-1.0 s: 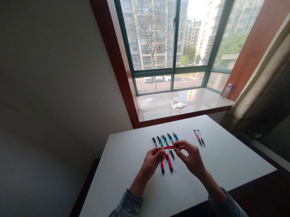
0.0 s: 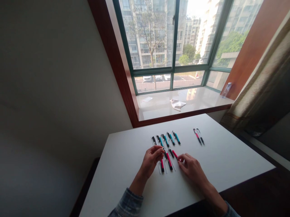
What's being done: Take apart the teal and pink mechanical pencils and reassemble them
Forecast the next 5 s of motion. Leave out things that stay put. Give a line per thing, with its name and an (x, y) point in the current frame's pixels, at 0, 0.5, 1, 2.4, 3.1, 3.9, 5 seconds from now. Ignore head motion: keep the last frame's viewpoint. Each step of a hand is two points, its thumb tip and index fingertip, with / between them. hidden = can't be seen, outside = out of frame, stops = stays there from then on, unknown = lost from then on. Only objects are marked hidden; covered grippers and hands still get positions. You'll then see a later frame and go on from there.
pink mechanical pencil: (198, 136) (198, 136) (198, 136) (198, 136) (198, 136) (199, 135) (165, 149)
black pencil grip: (200, 141) (200, 141) (200, 141) (200, 141) (200, 141) hidden (168, 149)
left hand: (163, 149)/(163, 148) (165, 150)/(164, 149) (170, 155)/(170, 154) (163, 148)/(162, 144) (161, 146)/(162, 144) (160, 146)/(161, 145) (169, 153)/(167, 149)
right hand: (178, 161)/(177, 162) (176, 163)/(175, 164) (170, 156)/(169, 154) (173, 154)/(170, 155) (203, 139)/(205, 141) (200, 141)/(203, 143) (168, 144)/(169, 147)

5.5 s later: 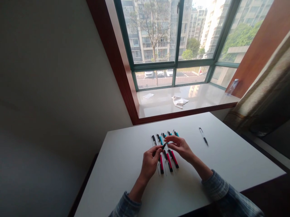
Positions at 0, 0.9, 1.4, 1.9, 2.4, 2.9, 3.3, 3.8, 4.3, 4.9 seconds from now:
pink mechanical pencil: (159, 149) (158, 149) (158, 149) (159, 148) (165, 154) (164, 154) (162, 153) stops
black pencil grip: (163, 147) (160, 145) (160, 145) (162, 145) (169, 152) (168, 150) (165, 147) (165, 147) (164, 147) (178, 129)
small silver pencil tip: (166, 143) (175, 145) (177, 152) (175, 149) hidden hidden hidden hidden hidden (174, 151)
left hand: (163, 149)/(165, 146) (160, 147)/(162, 144) (161, 148)/(162, 144) (162, 150)/(163, 144) (169, 156)/(170, 154) (167, 153)/(169, 159) (164, 152)/(168, 157) stops
right hand: (167, 145)/(165, 140) (177, 149)/(174, 144) (179, 153)/(177, 155) (177, 152)/(175, 153) (170, 147)/(175, 156) (169, 149)/(167, 141) (166, 148)/(165, 134) (167, 148)/(165, 135) (166, 146)/(165, 137) (178, 130)/(178, 123)

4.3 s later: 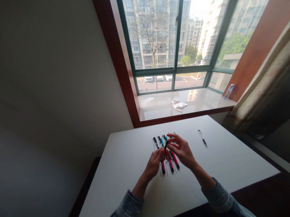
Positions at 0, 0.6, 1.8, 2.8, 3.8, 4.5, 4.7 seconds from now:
black pencil grip: (166, 145) (179, 129) (179, 151) stops
thin white refill: hidden (166, 144) (165, 144) (170, 152) (178, 159) hidden hidden
left hand: (165, 148)/(170, 157) (165, 149)/(170, 156) (165, 149)/(168, 154) (170, 153)/(170, 151) (167, 151)/(168, 152) (173, 156)/(173, 163) (172, 154)/(173, 155)
right hand: (168, 145)/(167, 136) (180, 129)/(179, 123) (179, 155)/(175, 144) (172, 157)/(175, 152) (177, 155)/(177, 158) (171, 159)/(168, 155) (174, 157)/(172, 152)

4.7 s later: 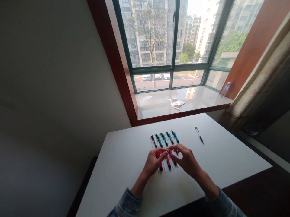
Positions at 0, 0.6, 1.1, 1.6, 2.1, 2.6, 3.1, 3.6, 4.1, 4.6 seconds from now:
pink mechanical pencil: (159, 154) (160, 151) (158, 152) (166, 146) (185, 152) (182, 152) (180, 152) (180, 157) stops
left hand: (168, 152)/(170, 153) (160, 145)/(166, 147) (160, 145)/(159, 141) (165, 149)/(166, 147) (165, 149)/(164, 149) (165, 149)/(165, 150) (177, 155)/(175, 153) (175, 155)/(174, 154) (167, 148)/(166, 143) (162, 145)/(162, 144)
right hand: (171, 155)/(169, 150) (171, 153)/(171, 151) (160, 160)/(162, 158) (172, 142)/(171, 139) (187, 157)/(184, 156) (183, 161)/(181, 160) (185, 159)/(181, 157) (177, 156)/(176, 153) (177, 144)/(176, 143) (177, 153)/(175, 153)

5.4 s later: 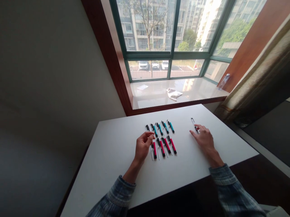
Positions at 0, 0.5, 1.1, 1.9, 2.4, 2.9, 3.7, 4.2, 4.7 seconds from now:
clear mechanical pencil: (194, 125) (192, 118) (157, 126) (156, 126) (155, 126) (156, 126) (169, 137) (169, 135) (167, 134)
black pencil grip: (196, 129) (184, 119) (159, 124) (160, 124) (159, 123) (159, 123) (173, 136) (173, 132) (170, 129)
small silver pencil tip: hidden (181, 118) (162, 121) (163, 120) (172, 129) (172, 133) (172, 133) hidden hidden
left hand: (155, 135)/(155, 134) (157, 133)/(159, 132) (159, 127)/(161, 121) (159, 126)/(161, 124) (158, 125)/(159, 123) (157, 126)/(159, 123) (171, 138)/(172, 138) (170, 134)/(169, 143) (168, 132)/(170, 141)
right hand: (192, 130)/(194, 125) (197, 115)/(198, 112) (163, 120)/(163, 122) (164, 119)/(163, 115) (174, 133)/(171, 130) (175, 135)/(173, 137) (174, 131)/(180, 140) (174, 131)/(173, 127) (173, 129)/(172, 122)

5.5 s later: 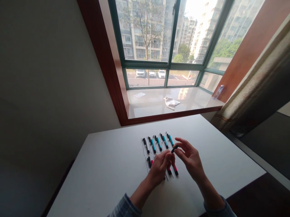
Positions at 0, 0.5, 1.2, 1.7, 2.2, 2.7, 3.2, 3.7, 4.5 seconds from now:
clear mechanical pencil: (170, 153) (171, 154) (168, 154) (167, 153) (167, 153) (171, 154) (172, 157) (167, 157) (157, 150)
black pencil grip: (174, 148) (179, 146) (181, 151) (180, 154) stops
thin white refill: hidden hidden (170, 147) (169, 145) (170, 145) (177, 148) (189, 147) (179, 160) (182, 166)
left hand: (172, 153)/(175, 163) (171, 153)/(175, 165) (170, 150)/(175, 157) (168, 149)/(173, 155) (169, 149)/(174, 155) (174, 153)/(175, 160) (178, 158)/(178, 161) (181, 161)/(179, 163) (167, 146)/(167, 149)
right hand: (176, 150)/(175, 139) (180, 146)/(179, 136) (179, 152)/(177, 149) (182, 159)/(177, 145) (180, 157)/(176, 143) (184, 147)/(181, 145) (193, 144)/(189, 141) (176, 165)/(182, 161) (183, 171)/(183, 173)

